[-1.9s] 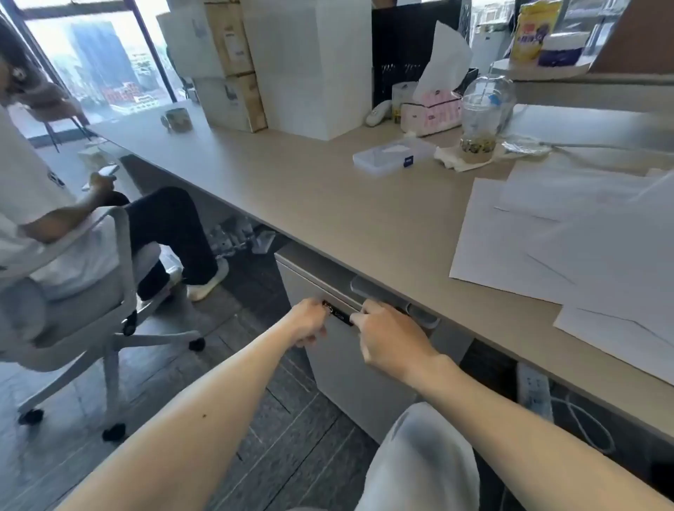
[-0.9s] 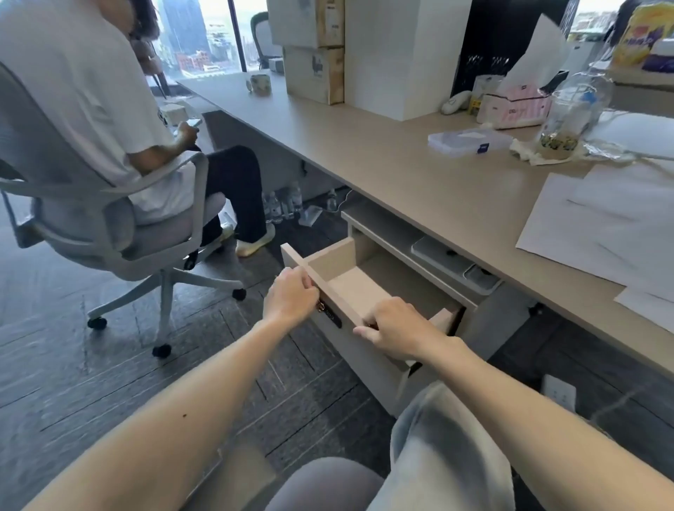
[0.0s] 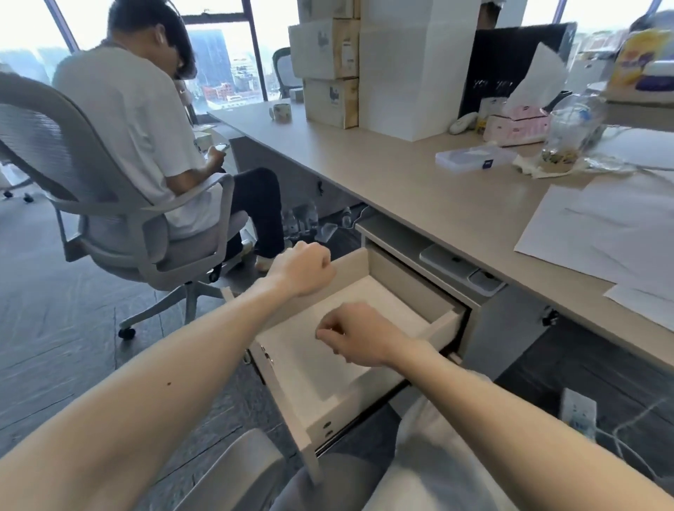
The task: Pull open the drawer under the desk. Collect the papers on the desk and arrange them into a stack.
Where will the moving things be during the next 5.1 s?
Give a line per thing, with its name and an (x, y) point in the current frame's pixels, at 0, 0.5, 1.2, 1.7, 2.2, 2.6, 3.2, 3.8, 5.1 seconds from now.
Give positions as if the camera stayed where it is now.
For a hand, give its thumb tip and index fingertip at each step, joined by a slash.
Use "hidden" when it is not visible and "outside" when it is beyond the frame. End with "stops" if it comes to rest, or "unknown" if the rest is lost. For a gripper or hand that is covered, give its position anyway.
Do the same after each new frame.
thick stack of white papers: (642, 237) (642, 237) (642, 237) outside outside outside outside outside outside
left hand: (327, 264)/(318, 277) (588, 211)/(553, 224) outside/(635, 223) outside outside outside outside outside outside
right hand: (319, 327)/(320, 340) (648, 245)/(631, 256) outside outside outside outside outside outside outside

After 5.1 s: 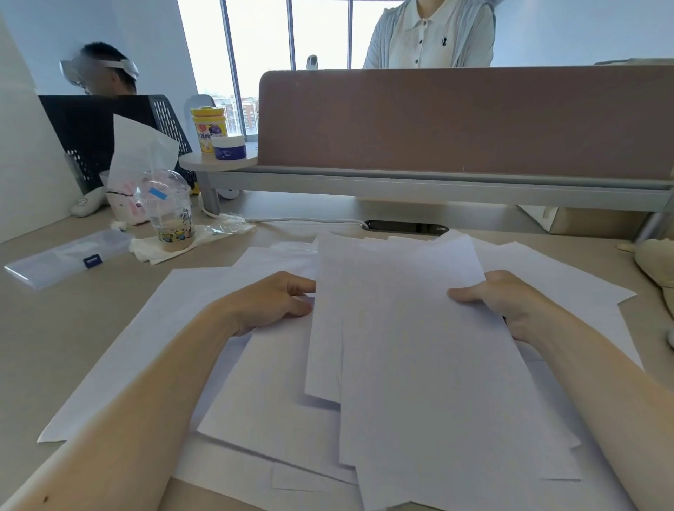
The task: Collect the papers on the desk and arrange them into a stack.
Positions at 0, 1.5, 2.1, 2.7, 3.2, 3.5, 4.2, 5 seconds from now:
thick stack of white papers: (416, 353) (407, 338) (370, 308) (351, 283) (290, 275) (285, 274) (315, 291) (232, 288)
left hand: (305, 308)/(338, 299) (304, 286)/(293, 282) (289, 297)/(285, 279) (296, 282)/(301, 280) (234, 281)/(238, 279) (229, 282)/(232, 279) (259, 296)/(274, 287) (174, 292)/(175, 275)
right hand: (446, 298)/(450, 298) (460, 299)/(467, 293) (454, 303)/(454, 294) (437, 278)/(444, 276) (429, 296)/(432, 294) (390, 279)/(400, 278) (387, 218)/(379, 232) (317, 295)/(335, 301)

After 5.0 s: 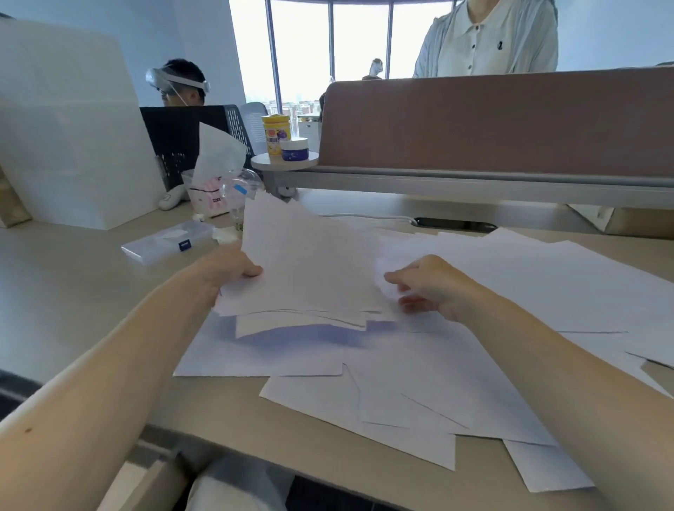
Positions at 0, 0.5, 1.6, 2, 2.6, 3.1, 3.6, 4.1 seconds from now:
thick stack of white papers: (307, 269) (271, 301) (517, 310) (510, 307) (496, 312) (454, 299) (405, 316) (426, 289)
left hand: (262, 270)/(260, 257) (238, 308)/(235, 288) (387, 255)/(376, 255) (395, 259)/(395, 261) (458, 324)/(466, 323) (308, 328)/(268, 303) (278, 282)/(294, 282) (373, 269)/(380, 256)
right hand: (382, 276)/(395, 284) (337, 293)/(346, 288) (583, 325)/(584, 319) (576, 330)/(575, 326) (550, 274)/(532, 292) (510, 296)/(521, 296) (440, 295)/(446, 297) (474, 289)/(473, 284)

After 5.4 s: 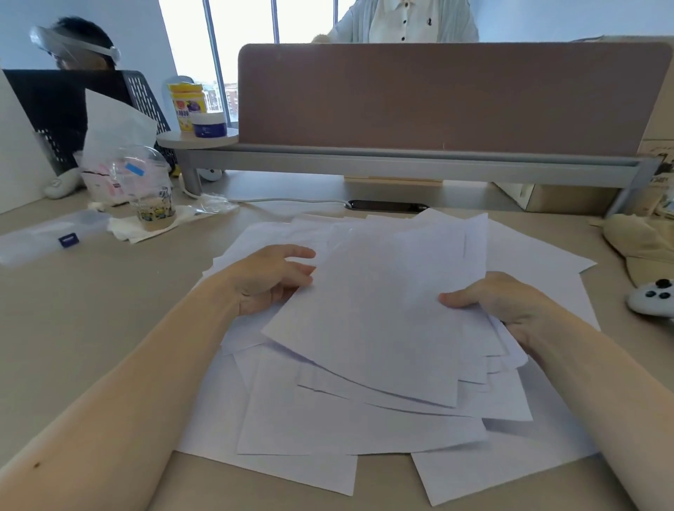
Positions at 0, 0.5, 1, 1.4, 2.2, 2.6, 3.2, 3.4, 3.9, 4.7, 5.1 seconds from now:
thick stack of white papers: (390, 316) (404, 313) (432, 304) (449, 292) (427, 296) (435, 307) (421, 310) (403, 319) (374, 307) (375, 304) (348, 319)
left hand: (309, 284)/(318, 260) (278, 280)/(248, 263) (285, 234)/(275, 261) (255, 251)/(254, 254) (226, 279)/(234, 260) (323, 243)/(304, 242) (343, 247)/(363, 246) (378, 322)/(389, 318) (235, 293)/(208, 276) (211, 299)/(210, 296) (226, 343)/(222, 342)
right hand: (439, 304)/(438, 296) (451, 294)/(448, 284) (478, 293)/(480, 288) (501, 289)/(508, 288) (478, 294)/(481, 295) (496, 299)/(497, 300) (475, 292)/(470, 293) (453, 251)/(441, 266) (432, 301)/(437, 295) (425, 302)/(437, 298) (398, 280)/(412, 282)

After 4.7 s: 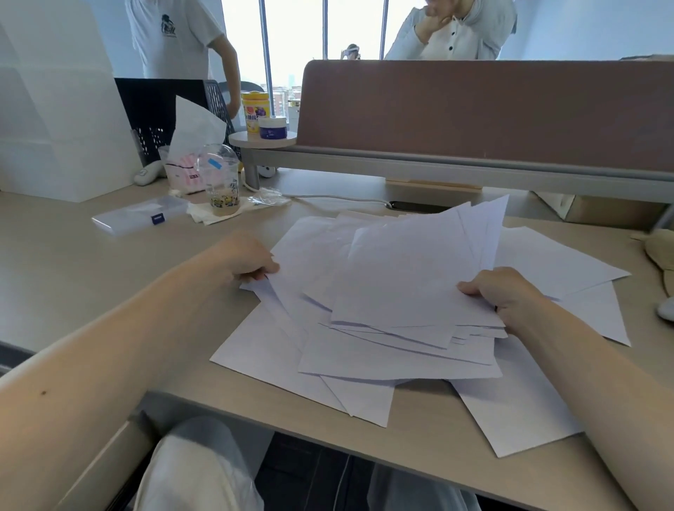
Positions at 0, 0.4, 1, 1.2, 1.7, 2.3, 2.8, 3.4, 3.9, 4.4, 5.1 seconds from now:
thick stack of white papers: (411, 290) (380, 304) (351, 325) (329, 333) (297, 228) (261, 138) (237, 178) (109, 286) (95, 295) (265, 267) (265, 267)
left hand: (274, 272)/(272, 270) (288, 305)/(286, 303) (250, 273)/(241, 273) (261, 284)/(267, 289) (255, 222)/(250, 196) (259, 149)/(234, 125) (222, 178)/(224, 175) (74, 282)/(35, 281) (54, 299)/(2, 273) (293, 255)/(275, 268) (382, 255)/(362, 233)
right hand: (457, 290)/(468, 289) (433, 270)/(446, 272) (393, 280)/(405, 275) (381, 289)/(389, 280) (365, 214)/(369, 206) (343, 149)/(350, 132) (323, 154)/(321, 157) (231, 260)/(228, 262) (221, 255)/(221, 243) (374, 252)/(374, 246) (475, 300)/(510, 276)

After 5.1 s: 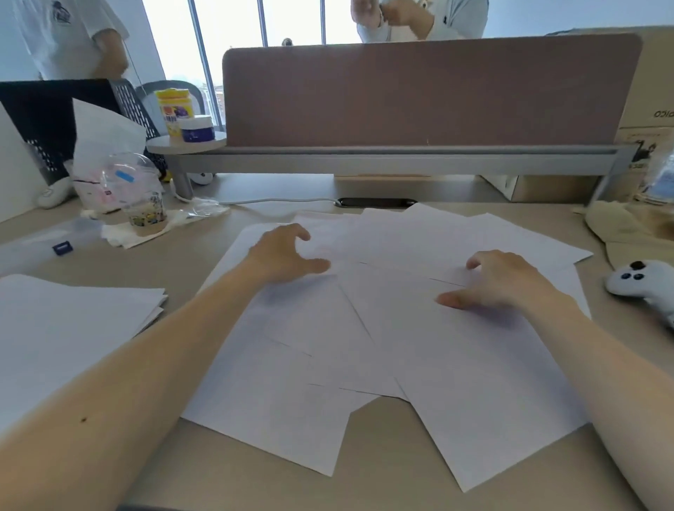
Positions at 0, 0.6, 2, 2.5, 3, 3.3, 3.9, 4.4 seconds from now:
thin bunch of white papers: (458, 353) (462, 356) (407, 354) (449, 321) (428, 321) (429, 313) (425, 314) (420, 319)
left hand: (328, 263)/(305, 240) (381, 245)/(357, 247) (310, 261)/(322, 263) (306, 255)/(288, 265) (303, 257)/(293, 259) (276, 179)/(277, 192) (349, 251)/(334, 259) (307, 301)/(276, 287)
right hand: (430, 300)/(464, 268) (455, 299)/(467, 263) (470, 286)/(466, 288) (475, 284)/(489, 283) (465, 288)/(469, 287) (472, 289)/(470, 286) (470, 286)/(476, 285) (453, 295)/(470, 290)

